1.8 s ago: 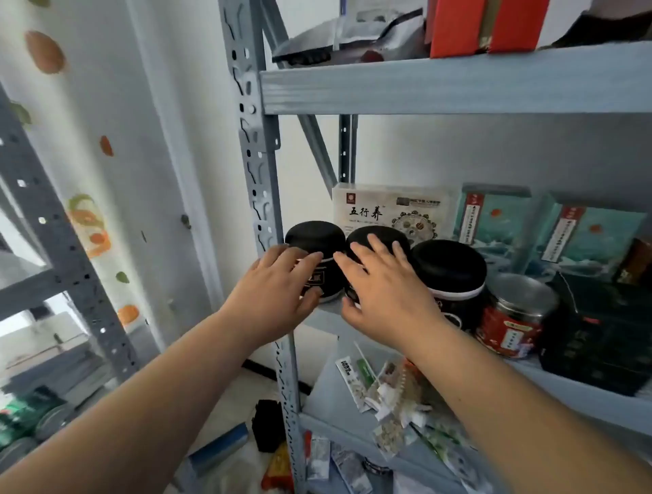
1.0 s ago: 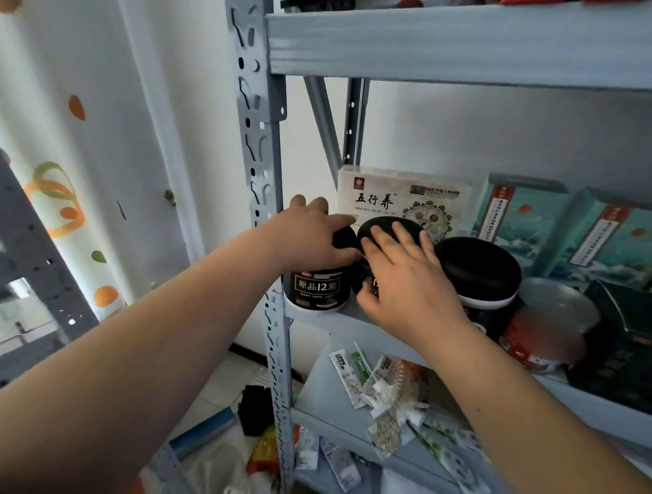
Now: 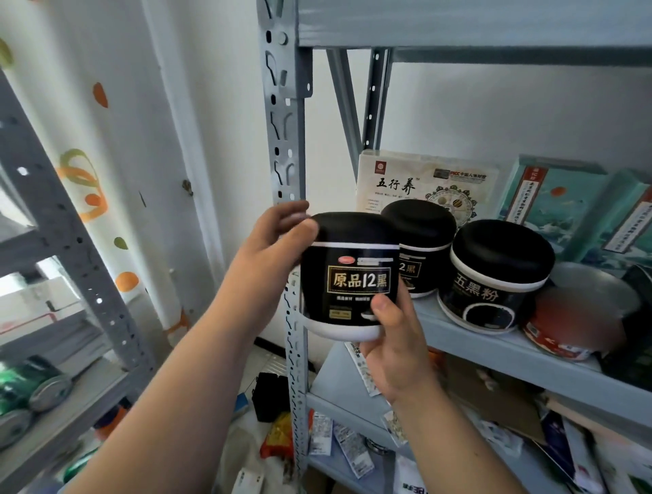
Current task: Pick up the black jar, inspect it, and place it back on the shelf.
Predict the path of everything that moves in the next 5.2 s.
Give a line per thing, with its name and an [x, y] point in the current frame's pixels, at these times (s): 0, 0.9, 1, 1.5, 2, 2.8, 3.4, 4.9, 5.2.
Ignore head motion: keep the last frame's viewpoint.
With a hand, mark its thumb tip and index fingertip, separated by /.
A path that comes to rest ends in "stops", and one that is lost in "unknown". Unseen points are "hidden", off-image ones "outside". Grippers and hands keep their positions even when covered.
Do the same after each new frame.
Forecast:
black jar with gold 原品12黑 label: [349, 275] [323, 263] [330, 271] [340, 269] [335, 263] [300, 274] [314, 283] [315, 327] [316, 332]
black screw lid: [350, 228] [319, 211] [332, 215] [340, 216] [336, 206] [303, 219] [313, 229] [359, 325] [346, 328]
left hand: [316, 227]/[313, 210] [282, 257]/[326, 257] [278, 263]/[332, 264] [320, 274]/[328, 260] [283, 265]/[320, 261] [275, 286]/[340, 282] [287, 277]/[344, 283] [290, 334]/[287, 276] [298, 314]/[302, 292]
right hand: [347, 299]/[359, 257] [311, 332]/[368, 242] [309, 330]/[363, 243] [319, 319]/[386, 235] [323, 324]/[393, 242] [304, 336]/[362, 243] [360, 296]/[356, 255] [335, 296]/[343, 265] [324, 334]/[325, 275]

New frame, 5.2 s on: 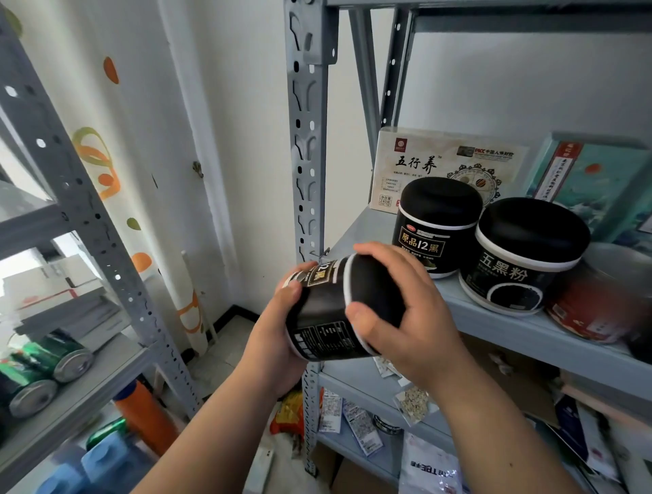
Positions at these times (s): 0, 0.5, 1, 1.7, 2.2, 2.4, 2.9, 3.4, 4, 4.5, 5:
black jar with gold 原品12黑 label: [341, 308] [337, 303] [341, 311] [334, 311] [300, 309] [305, 311] [311, 310] [330, 309] [329, 305] [328, 319] [319, 312]
black screw lid: [376, 301] [378, 294] [391, 306] [398, 301] [408, 296] [406, 295] [400, 300] [377, 309] [376, 306] [368, 319] [361, 315]
left hand: [322, 289]/[322, 270] [306, 301]/[302, 259] [312, 311]/[304, 263] [301, 290]/[303, 262] [263, 294]/[321, 289] [259, 294]/[313, 286] [259, 280]/[295, 271] [283, 283]/[298, 260] [287, 284]/[299, 253] [286, 282]/[310, 273] [283, 289]/[291, 259]
right hand: [352, 309]/[352, 250] [380, 334]/[361, 248] [380, 284]/[375, 239] [372, 320]/[380, 244] [413, 278]/[400, 228] [417, 270]/[399, 229] [395, 284]/[396, 232] [351, 322]/[359, 252] [351, 314]/[357, 255] [345, 343]/[351, 275] [348, 364]/[345, 262]

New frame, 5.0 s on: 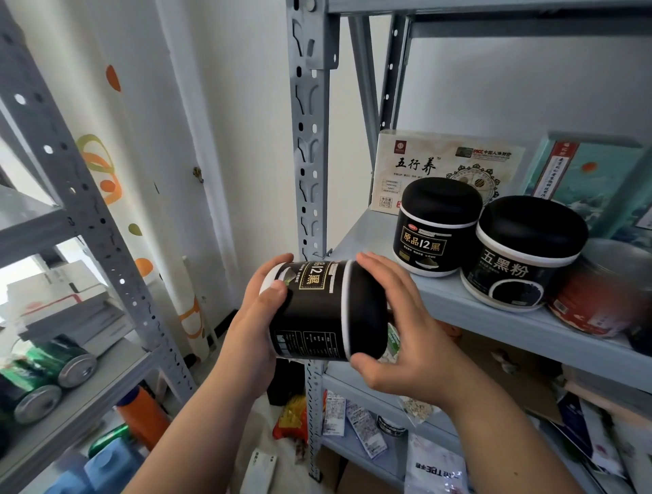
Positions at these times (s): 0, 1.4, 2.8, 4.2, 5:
black jar with gold 原品12黑 label: [326, 310] [348, 243] [362, 209] stops
black jar with gold 原品12黑 label: [437, 226] [437, 226] [437, 226] [434, 243] [410, 255]
black screw lid: [368, 311] [352, 213] [367, 186] stops
black screw lid: [441, 201] [441, 201] [441, 201] [436, 210] [413, 205]
left hand: [289, 288]/[296, 259] [341, 281]/[313, 243] [436, 230]/[436, 175] [454, 276]/[398, 232] [398, 273]/[389, 252]
right hand: [354, 360]/[350, 261] [338, 250]/[344, 191] [469, 257]/[490, 195] [469, 278]/[488, 229] [424, 296]/[436, 246]

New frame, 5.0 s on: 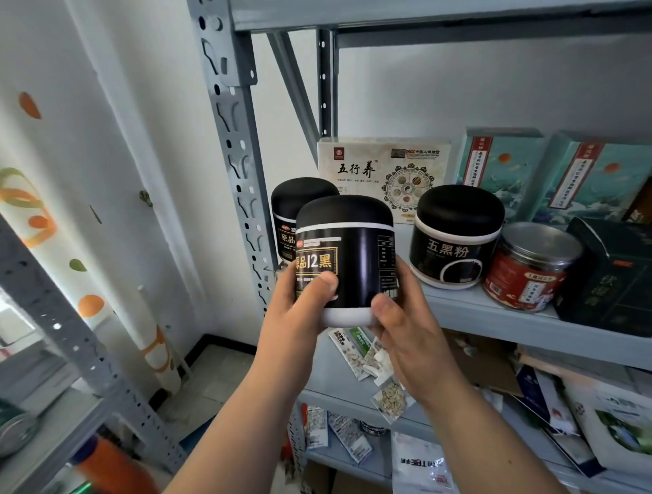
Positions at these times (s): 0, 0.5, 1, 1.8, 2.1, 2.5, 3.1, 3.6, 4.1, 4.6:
black jar with gold 原品12黑 label: [345, 261] [349, 258] [351, 261] [342, 274] [352, 277] [355, 279] [350, 279] [341, 306] [328, 305] [322, 310]
black screw lid: [344, 211] [348, 206] [348, 211] [353, 224] [369, 229] [362, 233] [361, 230] [344, 275] [357, 294] [357, 299]
left hand: [334, 281]/[330, 259] [297, 266]/[311, 240] [311, 264]/[347, 260] [298, 270]/[339, 271] [314, 283]/[351, 277] [335, 291]/[346, 278] [304, 284]/[373, 300] [292, 287]/[361, 305] [295, 302]/[297, 271] [288, 302]/[294, 273]
right hand: [359, 300]/[373, 248] [343, 319]/[399, 249] [339, 325]/[391, 245] [364, 312]/[388, 248] [370, 315]/[404, 241] [372, 302]/[404, 234] [394, 268]/[401, 238] [353, 335]/[379, 247] [356, 308]/[366, 250] [329, 319]/[346, 248]

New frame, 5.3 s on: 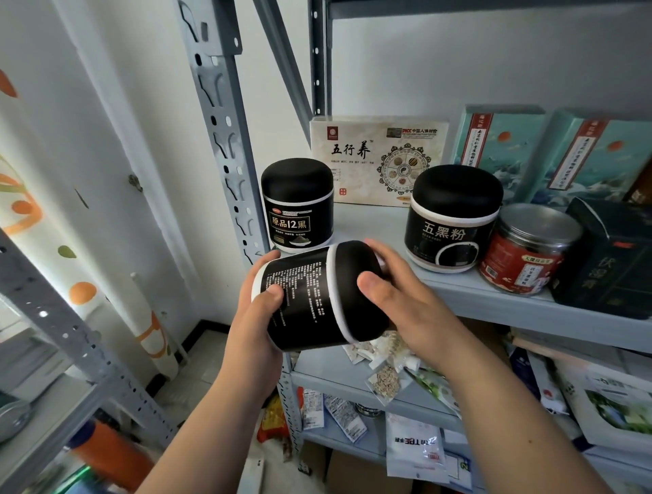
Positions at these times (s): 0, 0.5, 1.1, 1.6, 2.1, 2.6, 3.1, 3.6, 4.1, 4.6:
black jar with gold 原品12黑 label: [322, 295] [323, 298] [305, 297] [301, 302] [307, 300] [318, 308] [319, 307] [328, 311] [327, 305] [331, 303]
black screw lid: [362, 290] [366, 293] [388, 285] [390, 286] [385, 294] [365, 306] [367, 307] [376, 312] [373, 306] [379, 303]
left hand: [285, 294]/[287, 256] [286, 298]/[285, 256] [259, 277]/[305, 273] [256, 289]/[312, 282] [272, 276]/[291, 263] [272, 289]/[282, 256] [286, 296]/[287, 256] [298, 297]/[296, 258] [290, 290]/[292, 254] [297, 290]/[297, 253]
right hand: [360, 292]/[352, 236] [357, 341]/[343, 248] [373, 298]/[371, 230] [382, 292]/[380, 227] [356, 319]/[370, 228] [334, 345]/[347, 248] [352, 298]/[349, 252] [357, 303]/[354, 253] [373, 283]/[355, 255] [365, 302]/[357, 251]

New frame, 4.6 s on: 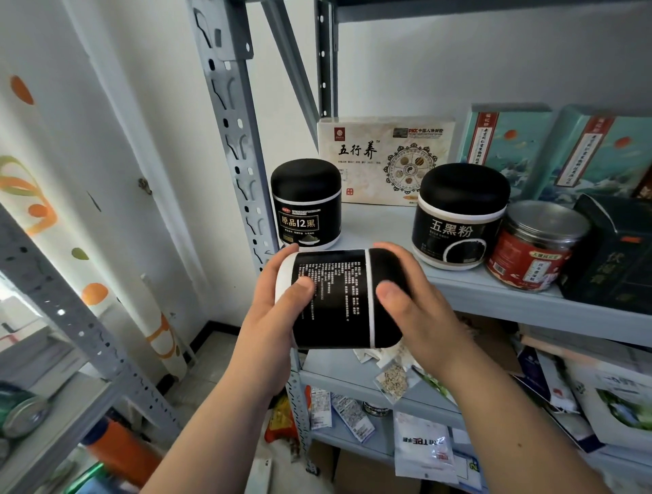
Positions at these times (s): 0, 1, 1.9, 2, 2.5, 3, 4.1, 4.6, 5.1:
black jar with gold 原品12黑 label: [341, 298] [361, 253] [371, 222] [371, 221] [369, 208] stops
larger black jar with 五黑粉 label: [461, 216] [461, 216] [461, 216] [461, 216] [461, 216] [461, 216] [469, 233] [473, 249] [477, 258]
black screw lid: [389, 297] [377, 231] [371, 196] [371, 195] [371, 183] stops
left hand: [308, 286]/[307, 251] [317, 261]/[346, 261] [337, 235]/[320, 171] [336, 236]/[322, 173] [334, 236]/[326, 173] [458, 202]/[436, 152] [511, 268]/[419, 208] [488, 280]/[409, 235] [436, 287]/[416, 253]
right hand: [375, 297]/[367, 248] [351, 271]/[374, 193] [351, 228]/[364, 167] [354, 229]/[366, 169] [367, 226]/[378, 161] [504, 271]/[518, 208] [529, 264]/[522, 203] [505, 305]/[526, 219] [539, 308]/[473, 244]

